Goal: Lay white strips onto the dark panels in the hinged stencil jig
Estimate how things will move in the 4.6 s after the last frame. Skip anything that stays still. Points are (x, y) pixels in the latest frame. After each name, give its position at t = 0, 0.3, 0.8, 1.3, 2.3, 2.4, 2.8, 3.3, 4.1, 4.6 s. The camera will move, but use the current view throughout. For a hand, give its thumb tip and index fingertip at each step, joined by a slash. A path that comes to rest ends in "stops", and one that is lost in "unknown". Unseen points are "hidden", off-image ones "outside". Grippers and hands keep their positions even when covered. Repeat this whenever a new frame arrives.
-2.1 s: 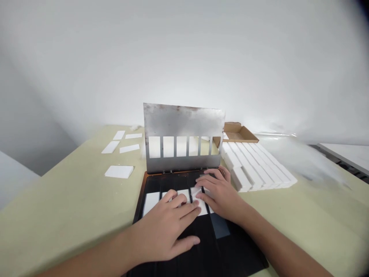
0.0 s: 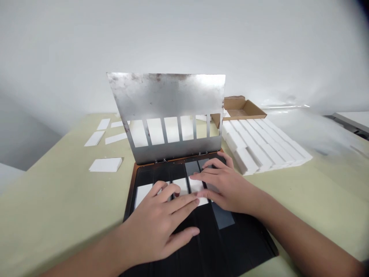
white rectangular strip: (213, 193) (213, 193) (213, 193) (213, 193) (213, 193) (213, 193) (213, 193) (213, 193) (214, 183) (214, 184)
left hand: (196, 225)/(201, 204) (193, 219)/(197, 200) (197, 229)/(204, 204) (197, 230)/(202, 204) (194, 226)/(201, 202) (194, 227)/(201, 202) (194, 229)/(201, 203) (199, 232)/(204, 208) (212, 216)/(217, 206) (217, 234)/(219, 215)
right hand: (198, 194)/(192, 181) (195, 204)/(191, 181) (196, 186)/(193, 182) (196, 183)/(193, 168) (205, 184)/(197, 189) (204, 184)/(197, 188) (200, 189)/(198, 192) (226, 158)/(215, 173) (226, 179)/(215, 173) (224, 183)/(214, 174)

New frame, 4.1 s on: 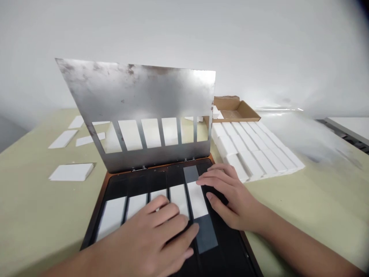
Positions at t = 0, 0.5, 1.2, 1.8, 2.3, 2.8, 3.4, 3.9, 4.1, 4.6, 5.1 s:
translucent wrapping film: (205, 232) (205, 231) (205, 233) (206, 234) (205, 233) (206, 233) (206, 234) (206, 234) (206, 234) (204, 221) (197, 200)
left hand: (191, 243)/(199, 228) (195, 264)/(200, 238) (194, 269)/(201, 240) (195, 273)/(202, 242) (196, 275)/(202, 242) (195, 275)/(202, 242) (196, 276)/(203, 242) (196, 276)/(203, 241) (195, 276)/(202, 242) (194, 261)/(200, 229) (191, 256)/(200, 235)
right hand: (212, 194)/(199, 187) (209, 199)/(197, 190) (202, 210)/(193, 186) (201, 220)/(192, 185) (204, 218)/(192, 184) (203, 218)/(192, 185) (203, 218)/(192, 191) (203, 219)/(191, 191) (203, 218)/(191, 191) (201, 235)/(190, 190) (200, 209)/(191, 191)

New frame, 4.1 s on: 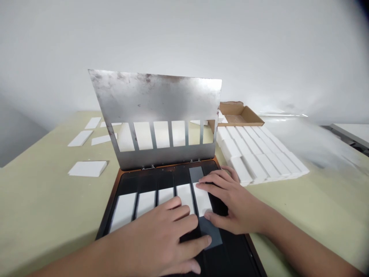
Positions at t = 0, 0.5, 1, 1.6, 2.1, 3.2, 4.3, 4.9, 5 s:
translucent wrapping film: (211, 232) (209, 219) (203, 199) (203, 196) (202, 199) (203, 196) stops
left hand: (201, 269)/(208, 238) (200, 255)/(205, 226) (198, 249)/(206, 230) (206, 259)/(212, 218) (203, 254)/(207, 223) (199, 236)/(202, 209) (205, 249)/(209, 213) (202, 248)/(208, 224) (202, 246)/(208, 221)
right hand: (208, 216)/(197, 190) (207, 231)/(196, 189) (205, 207)/(197, 190) (208, 199)/(197, 189) (203, 206)/(194, 190) (202, 215)/(197, 190) (202, 216)/(196, 190) (202, 202)/(196, 190) (203, 201)/(196, 190)

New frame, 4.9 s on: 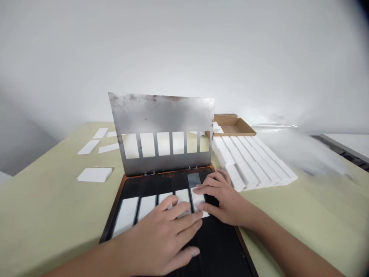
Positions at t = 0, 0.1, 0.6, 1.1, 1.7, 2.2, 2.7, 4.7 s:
left hand: (198, 247)/(204, 225) (198, 245)/(204, 222) (199, 245)/(204, 217) (201, 247)/(204, 219) (199, 247)/(203, 219) (194, 239)/(202, 217) (195, 244)/(203, 218) outside
right hand: (199, 206)/(194, 195) (200, 205)/(194, 195) (204, 202)/(194, 197) (203, 193)/(195, 180) (202, 197)/(198, 197) (206, 200)/(200, 203) (214, 195)/(211, 207) outside

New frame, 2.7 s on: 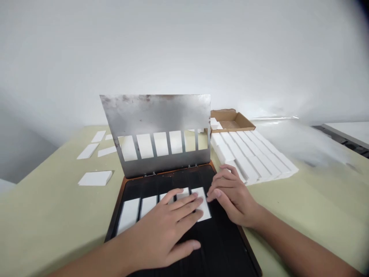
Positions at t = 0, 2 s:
left hand: (197, 242)/(204, 215) outside
right hand: (214, 193)/(212, 205) outside

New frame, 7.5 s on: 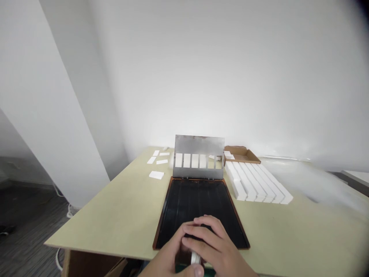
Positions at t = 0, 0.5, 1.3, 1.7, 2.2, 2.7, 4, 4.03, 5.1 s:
stack of white strips: (196, 259) (189, 233) (199, 244) (194, 261) (192, 264) (190, 262) (192, 237) (192, 236) (241, 190)
left hand: (199, 271)/(206, 224) (184, 246)/(190, 204) (196, 271)/(205, 225) (187, 274)/(197, 236) (188, 272)/(201, 242) (181, 273)/(193, 241) (185, 226)/(189, 217) (185, 226)/(190, 217) (172, 206)/(167, 189)
right hand: outside/(184, 243) (199, 261)/(200, 228) (200, 250)/(195, 242) (200, 273)/(184, 248) outside/(182, 263) (194, 271)/(185, 266) (200, 255)/(203, 243) (203, 253)/(203, 244) (242, 192)/(244, 189)

